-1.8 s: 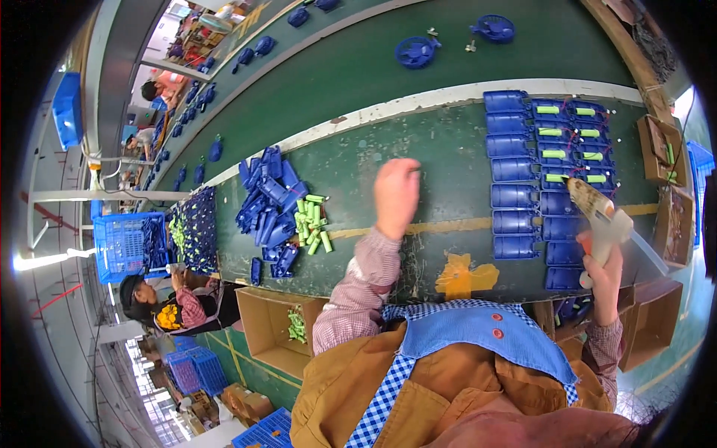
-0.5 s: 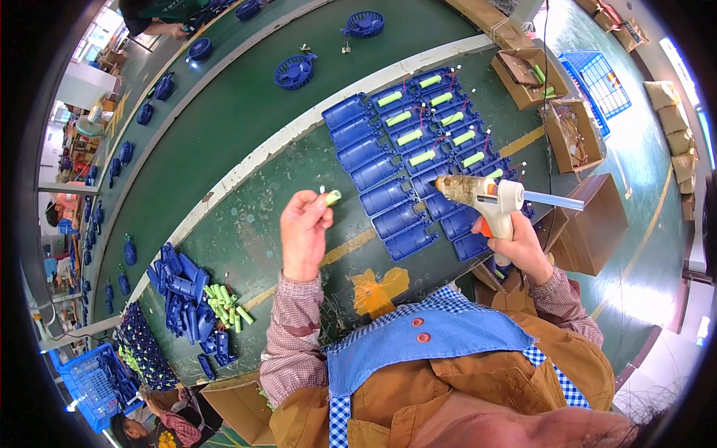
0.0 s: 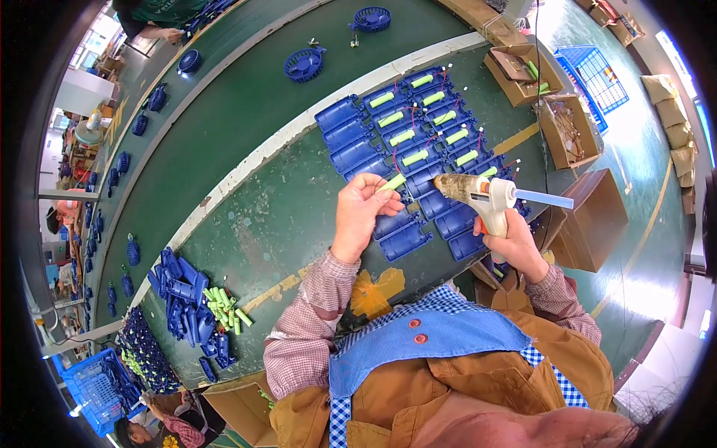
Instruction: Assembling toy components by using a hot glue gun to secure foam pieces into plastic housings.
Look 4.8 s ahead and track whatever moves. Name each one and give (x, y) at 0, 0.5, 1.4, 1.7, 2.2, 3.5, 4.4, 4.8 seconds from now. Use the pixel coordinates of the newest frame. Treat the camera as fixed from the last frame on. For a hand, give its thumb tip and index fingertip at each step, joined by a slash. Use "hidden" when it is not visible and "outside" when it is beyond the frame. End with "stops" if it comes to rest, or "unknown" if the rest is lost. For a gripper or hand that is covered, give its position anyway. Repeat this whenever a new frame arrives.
white hot glue gun: (485, 197) (492, 201) (489, 200) (500, 193) (494, 193) (467, 201) (505, 204) (492, 219)
light green wired cylinder: (393, 183) (426, 178) stops
light green wired cylinder: hidden hidden hidden hidden (213, 290) (434, 233) (438, 246) (414, 212)
left hand: (389, 190)/(387, 183) (422, 188)/(416, 179) (380, 203)/(374, 195) (242, 273)/(237, 268) (231, 287)/(224, 286) (431, 235)/(431, 218) (434, 251)/(427, 246) (409, 218)/(407, 213)
right hand: (487, 242)/(478, 221) (492, 245)/(486, 220) (488, 245)/(478, 225) (501, 238)/(491, 212) (498, 241)/(486, 212) (476, 253)/(454, 218) (508, 253)/(494, 217) (494, 264)/(485, 240)

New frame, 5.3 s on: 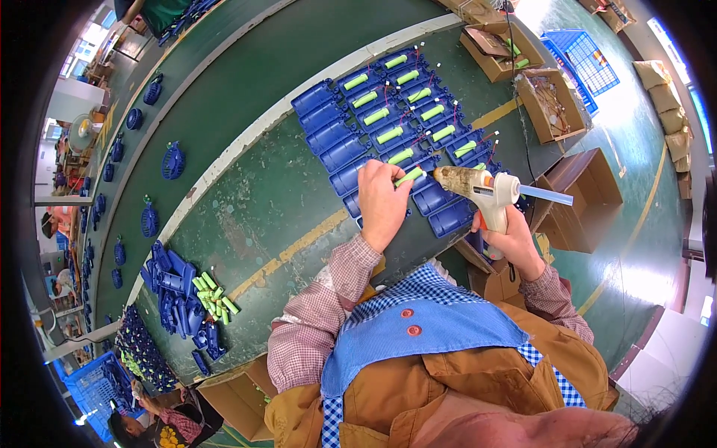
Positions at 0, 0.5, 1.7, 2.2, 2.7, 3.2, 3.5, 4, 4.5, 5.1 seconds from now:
white hot glue gun: (485, 190) (485, 192) (496, 189) (498, 191) (492, 204) (485, 217) (496, 214) (503, 217) (500, 218) (510, 210)
light green wired cylinder: hidden hidden hidden (208, 281) (230, 248) (397, 211) (429, 204) (436, 193) (439, 193) (436, 199)
left hand: (410, 184)/(399, 180) (416, 186)/(410, 176) (228, 284)/(219, 278) (212, 283)/(204, 279) (231, 250)/(226, 240) (391, 219)/(388, 208) (419, 214)/(416, 205) (428, 203)/(426, 197) (428, 202)/(427, 196) (274, 267)/(269, 263)
right hand: (484, 235)/(479, 214) (482, 237)/(475, 214) (497, 236)/(488, 207) (498, 238)/(485, 209) (490, 251)/(480, 218) (488, 262)/(479, 235) (491, 255)/(488, 235) (496, 260)/(494, 236) (493, 264)/(492, 249) (507, 254)/(499, 226)

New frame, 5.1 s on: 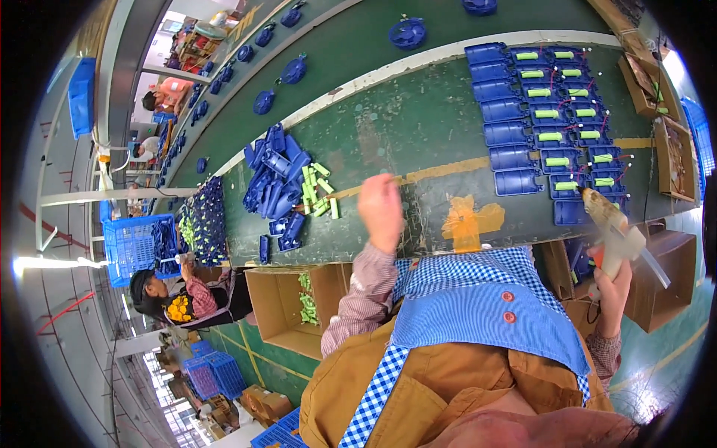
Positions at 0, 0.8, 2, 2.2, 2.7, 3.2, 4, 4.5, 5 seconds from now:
white hot glue gun: (617, 233) (619, 234) (606, 255) (607, 259) (608, 257) (607, 262) (621, 239) (611, 236) (607, 228)
light green wired cylinder: hidden (344, 187) (565, 211) stops
blue plastic housing: hidden hidden hidden hidden hidden hidden (274, 161) (267, 151) (496, 223)
left hand: (392, 186)/(390, 180) (338, 191)/(342, 181) (554, 216)/(555, 206) (557, 216)/(558, 209) (559, 216)/(558, 212) (554, 210)/(557, 206) (294, 174)/(288, 163) (264, 154)/(256, 136) (488, 215)/(488, 207)
right hand: (599, 274)/(603, 244) (599, 275)/(602, 244) (583, 294)/(587, 275) (585, 298)/(590, 276) (585, 294)/(591, 274) (583, 298)/(587, 282) (600, 282)/(604, 247) (589, 281)/(592, 246) (586, 273)/(592, 235)

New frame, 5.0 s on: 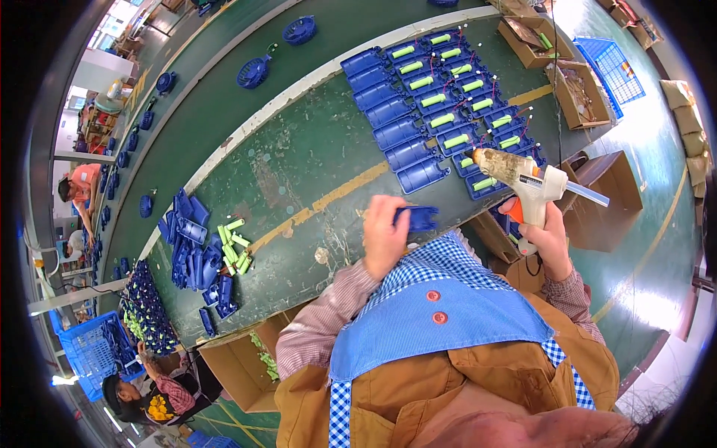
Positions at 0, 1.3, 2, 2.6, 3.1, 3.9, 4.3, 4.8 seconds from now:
white hot glue gun: (529, 181) (523, 169) (504, 152) (420, 51) (398, 48) (415, 51) stops
blue plastic housing: (416, 218) (434, 192) stops
light green wired cylinder: hidden (220, 233) (254, 207) (317, 107) (329, 67) (359, 63) (362, 63) (353, 63)
left hand: (405, 214)/(403, 206) (230, 242)/(228, 233) (255, 205)/(253, 212) (325, 114)/(323, 111) (333, 75)/(333, 77) (365, 71)/(356, 68) (366, 71)/(358, 67) (354, 71)/(342, 62)
right hand: (524, 230)/(515, 194) (522, 217)/(509, 184) (512, 204)/(494, 172) (438, 87)/(419, 71) (411, 81)/(399, 69) (424, 87)/(416, 75) (419, 83)/(409, 68) (422, 88)/(413, 76)

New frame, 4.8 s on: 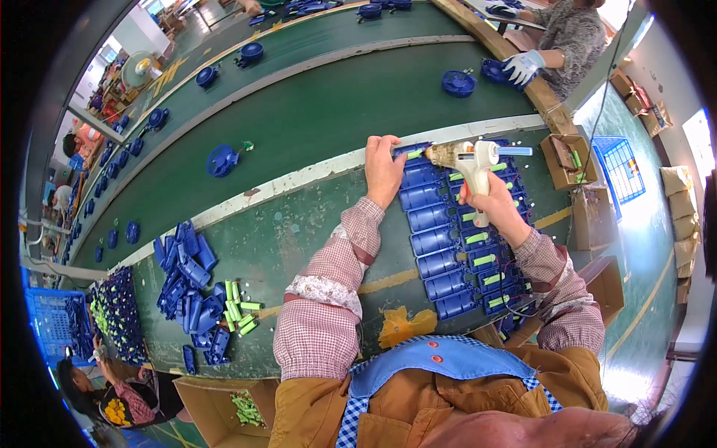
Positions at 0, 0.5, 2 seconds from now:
white hot glue gun: (472, 159) (487, 159) (464, 174)
left hand: (406, 157)/(399, 144) (249, 265)/(246, 254) (377, 212)/(376, 204)
right hand: (472, 201)/(466, 185) (488, 196)/(475, 180) (467, 217)/(459, 199)

